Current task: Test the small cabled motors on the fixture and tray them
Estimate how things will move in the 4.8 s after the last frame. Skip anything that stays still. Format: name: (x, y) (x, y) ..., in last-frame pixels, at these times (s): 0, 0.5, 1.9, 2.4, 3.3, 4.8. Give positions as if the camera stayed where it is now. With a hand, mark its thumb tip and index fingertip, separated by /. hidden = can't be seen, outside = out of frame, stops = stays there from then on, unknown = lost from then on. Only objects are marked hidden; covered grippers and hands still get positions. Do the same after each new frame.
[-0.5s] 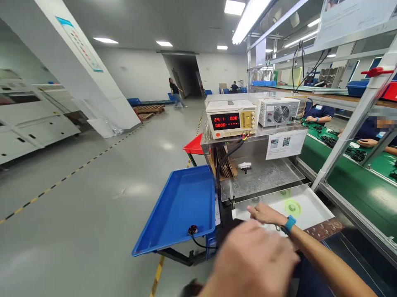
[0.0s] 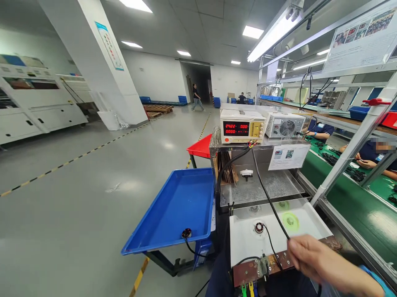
left hand: (296, 262)/(304, 253) (269, 237)/(275, 248) (249, 291)/outside (238, 283)/(241, 284) outside/(251, 288) unknown
right hand: (285, 239)/(293, 266) (285, 273)/(275, 270) (252, 296)/outside (256, 279)/(255, 288) (246, 289)/(248, 288) unknown

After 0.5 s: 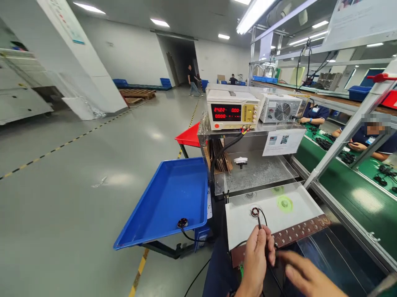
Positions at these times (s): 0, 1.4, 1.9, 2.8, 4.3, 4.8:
left hand: (265, 226)/(271, 234) (246, 275)/(246, 286) (235, 267)/(238, 268) (242, 281)/(249, 269) unknown
right hand: (282, 259)/(271, 254) (249, 280)/(250, 289) (253, 262)/(252, 269) (244, 271)/(245, 270) unknown

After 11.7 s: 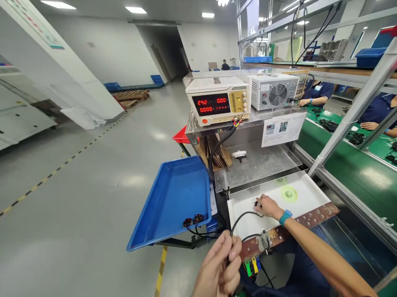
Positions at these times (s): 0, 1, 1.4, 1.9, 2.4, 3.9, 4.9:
left hand: (230, 230)/(225, 245) (280, 266)/(283, 272) (301, 254)/(305, 241) (312, 251)/(335, 272) (314, 253)/(319, 260) (324, 279)/(321, 259) outside
right hand: (257, 207)/(258, 205) (318, 224)/(319, 231) (324, 228)/(323, 238) (317, 241)/(329, 260) (316, 245)/(330, 263) (318, 252)/(317, 260) (255, 256)/(259, 270)

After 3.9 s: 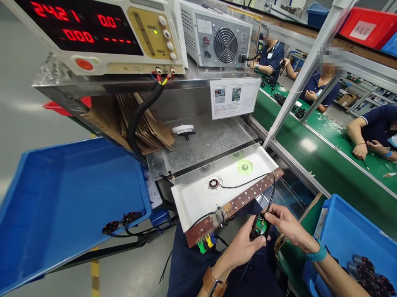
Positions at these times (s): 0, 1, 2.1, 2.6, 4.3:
small round motor with cable and black control box: (213, 183) (205, 187) (193, 192) (203, 187) (210, 188)
left hand: (267, 234)/(267, 218) (283, 265)/(280, 272) (187, 258)/(187, 269) (188, 261)/(194, 251) (190, 265)/(198, 246)
right hand: (264, 214)/(264, 219) (196, 244)/(207, 251) (198, 269)/(208, 278) (205, 251)/(214, 266) (202, 251)/(202, 265)

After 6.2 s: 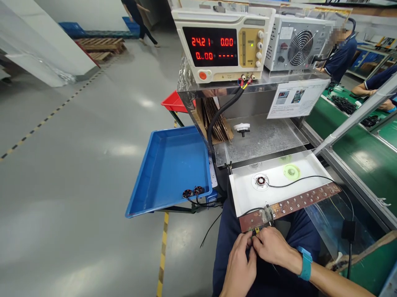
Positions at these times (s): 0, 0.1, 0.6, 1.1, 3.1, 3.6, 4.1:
left hand: (251, 245)/(255, 233) (247, 237)/(250, 233) (250, 237)/(250, 246) (248, 239)/(252, 236) unknown
right hand: (257, 237)/(260, 249) (256, 238)/(260, 249) (256, 252)/(261, 261) (259, 239)/(261, 252) unknown

